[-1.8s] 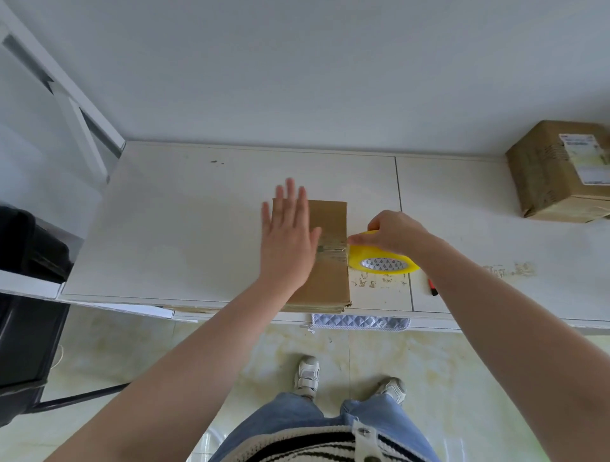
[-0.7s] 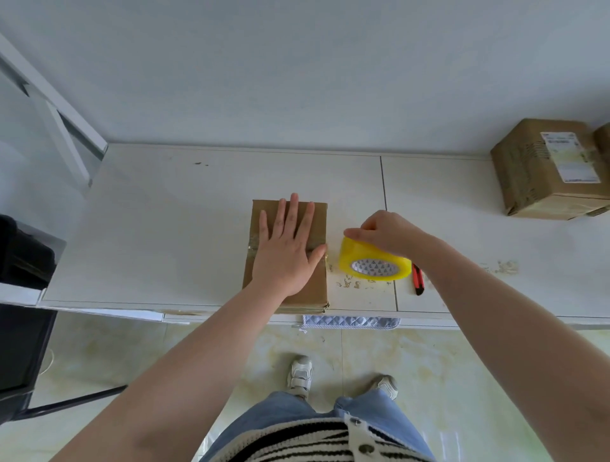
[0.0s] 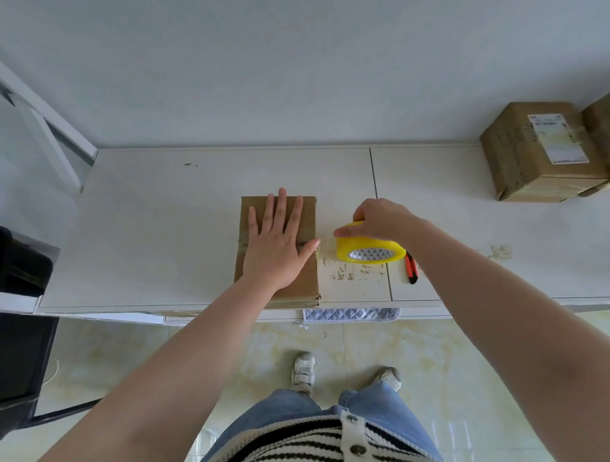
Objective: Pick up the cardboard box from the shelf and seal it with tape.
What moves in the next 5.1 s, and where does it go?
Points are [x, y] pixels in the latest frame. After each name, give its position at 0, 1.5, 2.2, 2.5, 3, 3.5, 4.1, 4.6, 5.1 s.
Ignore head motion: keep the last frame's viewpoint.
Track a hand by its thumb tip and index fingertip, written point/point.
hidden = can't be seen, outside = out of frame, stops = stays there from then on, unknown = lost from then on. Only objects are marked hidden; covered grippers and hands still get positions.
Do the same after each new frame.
red utility knife: [411, 265] [358, 250] [358, 217] [419, 249] [425, 241] stops
left hand: [316, 235]/[296, 195] [311, 233]/[294, 195] [310, 233]/[295, 196] [311, 233]/[295, 195] [312, 234]/[295, 197] [311, 234]/[295, 197] [368, 232]/[359, 225] [369, 212]/[362, 212] [373, 217]/[372, 187]
right hand: [332, 231]/[369, 231] [345, 239]/[355, 242] [358, 201]/[359, 221] [427, 241]/[423, 247] [341, 242]/[322, 225] [338, 245]/[336, 247] [373, 238]/[365, 227] [380, 218]/[378, 217] [384, 215]/[380, 221]

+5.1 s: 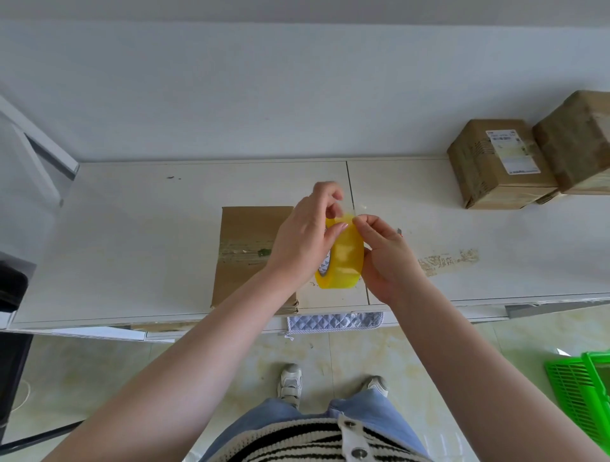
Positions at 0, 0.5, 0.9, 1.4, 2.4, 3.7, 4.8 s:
cardboard box with torn barcode label: [254, 255] [254, 255] [254, 255] [254, 255] [253, 256] [257, 255] [266, 242]
yellow tape roll: [341, 253] [346, 247] [338, 252] [333, 241] [360, 250] stops
left hand: [344, 223]/[340, 195] [340, 222]/[333, 224] [334, 212]/[332, 219] [300, 212]/[305, 214] [247, 243]/[237, 252] [273, 244]/[231, 237] [264, 219]/[264, 226]
right hand: [354, 221]/[350, 227] [348, 219]/[349, 224] [343, 221]/[362, 222] [363, 230]/[346, 230] [278, 247]/[282, 236] [291, 241]/[281, 252] [282, 222]/[282, 228]

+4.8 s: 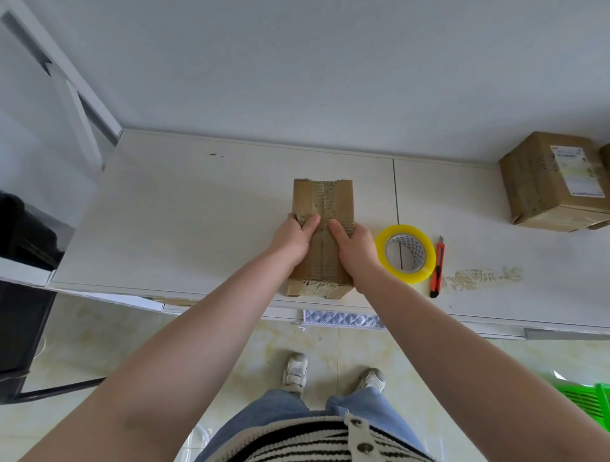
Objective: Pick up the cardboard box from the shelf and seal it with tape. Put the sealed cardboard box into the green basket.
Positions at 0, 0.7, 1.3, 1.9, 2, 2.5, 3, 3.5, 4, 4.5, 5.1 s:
cardboard box with torn barcode label: [322, 236] [327, 242] [319, 244] [394, 231] [440, 240] outside outside outside outside outside outside
left hand: [316, 211]/[310, 217] [289, 212]/[298, 226] [316, 228]/[303, 226] [388, 213]/[374, 215] [434, 221]/[413, 221] outside outside outside outside outside outside
right hand: [334, 217]/[330, 222] [338, 224]/[344, 225] [327, 230]/[336, 236] [404, 220]/[408, 224] [449, 231]/[451, 235] outside outside outside outside outside outside

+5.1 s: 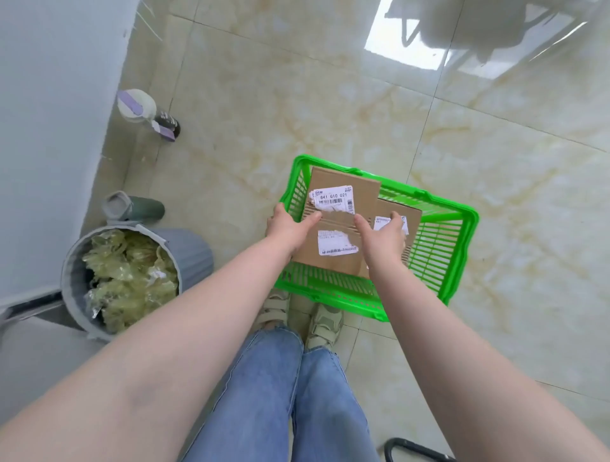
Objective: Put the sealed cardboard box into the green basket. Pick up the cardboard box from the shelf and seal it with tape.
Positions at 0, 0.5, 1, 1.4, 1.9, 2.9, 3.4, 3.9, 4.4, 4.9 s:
cardboard box with torn barcode label: [337, 220] [336, 250] [336, 250] hidden hidden hidden hidden hidden hidden hidden
left hand: [319, 213]/[284, 204] outside unknown
right hand: [355, 214]/[390, 213] [235, 433]/[233, 450] unknown

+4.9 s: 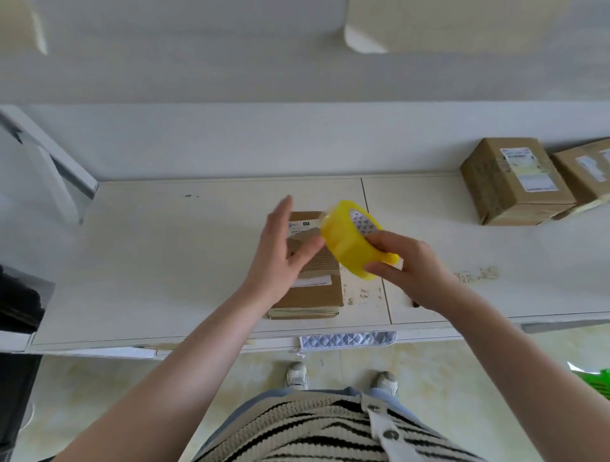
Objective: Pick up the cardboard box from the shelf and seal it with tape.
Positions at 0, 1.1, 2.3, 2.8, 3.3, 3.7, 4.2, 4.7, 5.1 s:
yellow tape roll: [357, 239] [351, 240] [365, 237] [368, 247] [357, 252] [351, 252] [351, 253] [381, 257] [379, 268]
left hand: [321, 237]/[291, 198] [255, 213]/[256, 218] [267, 216]/[266, 229] [256, 219]/[256, 229] [258, 248]/[259, 256] [261, 251]/[259, 255] [266, 247]/[261, 271] [263, 245]/[264, 269] [267, 244]/[269, 269]
right hand: [364, 264]/[362, 244] [322, 206]/[351, 230] [335, 215]/[355, 229] [329, 209]/[357, 233] [311, 221]/[344, 232] [306, 224]/[336, 231] [300, 227]/[337, 233] [330, 243]/[364, 236] [332, 254]/[363, 251]

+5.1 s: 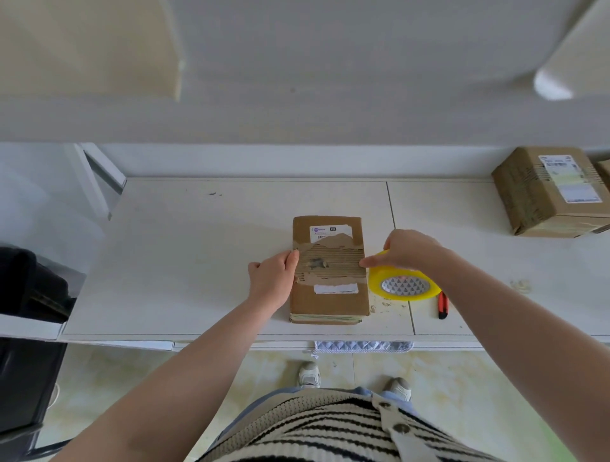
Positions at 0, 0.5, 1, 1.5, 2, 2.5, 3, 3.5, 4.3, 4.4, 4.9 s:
yellow tape roll: [404, 277] [402, 281] [400, 282] [402, 281] [399, 283] [401, 283] [374, 259] [360, 258] [338, 244] [328, 244] [404, 256]
worn cardboard box with a hole: [329, 269] [328, 269] [329, 269] [331, 268] [328, 270] [332, 269] [313, 262] [298, 261] [321, 266] [316, 267] [310, 261]
left hand: [292, 248]/[292, 273] [289, 260]/[289, 276] [343, 244]/[327, 211] [353, 244]/[341, 209] [316, 247]/[298, 214] [337, 246]/[312, 215] [319, 246]/[292, 209] [300, 240]/[274, 215] [304, 244]/[304, 233] [299, 247]/[303, 239] [292, 244]/[301, 239]
right hand: [357, 261]/[389, 259] [357, 263]/[388, 265] [356, 262]/[388, 263] [357, 261]/[390, 263] [358, 262]/[389, 265] [358, 261]/[389, 267] [345, 240]/[370, 252] [320, 239]/[356, 243] [316, 226]/[346, 235] [298, 227]/[329, 236] [350, 239]/[386, 238]

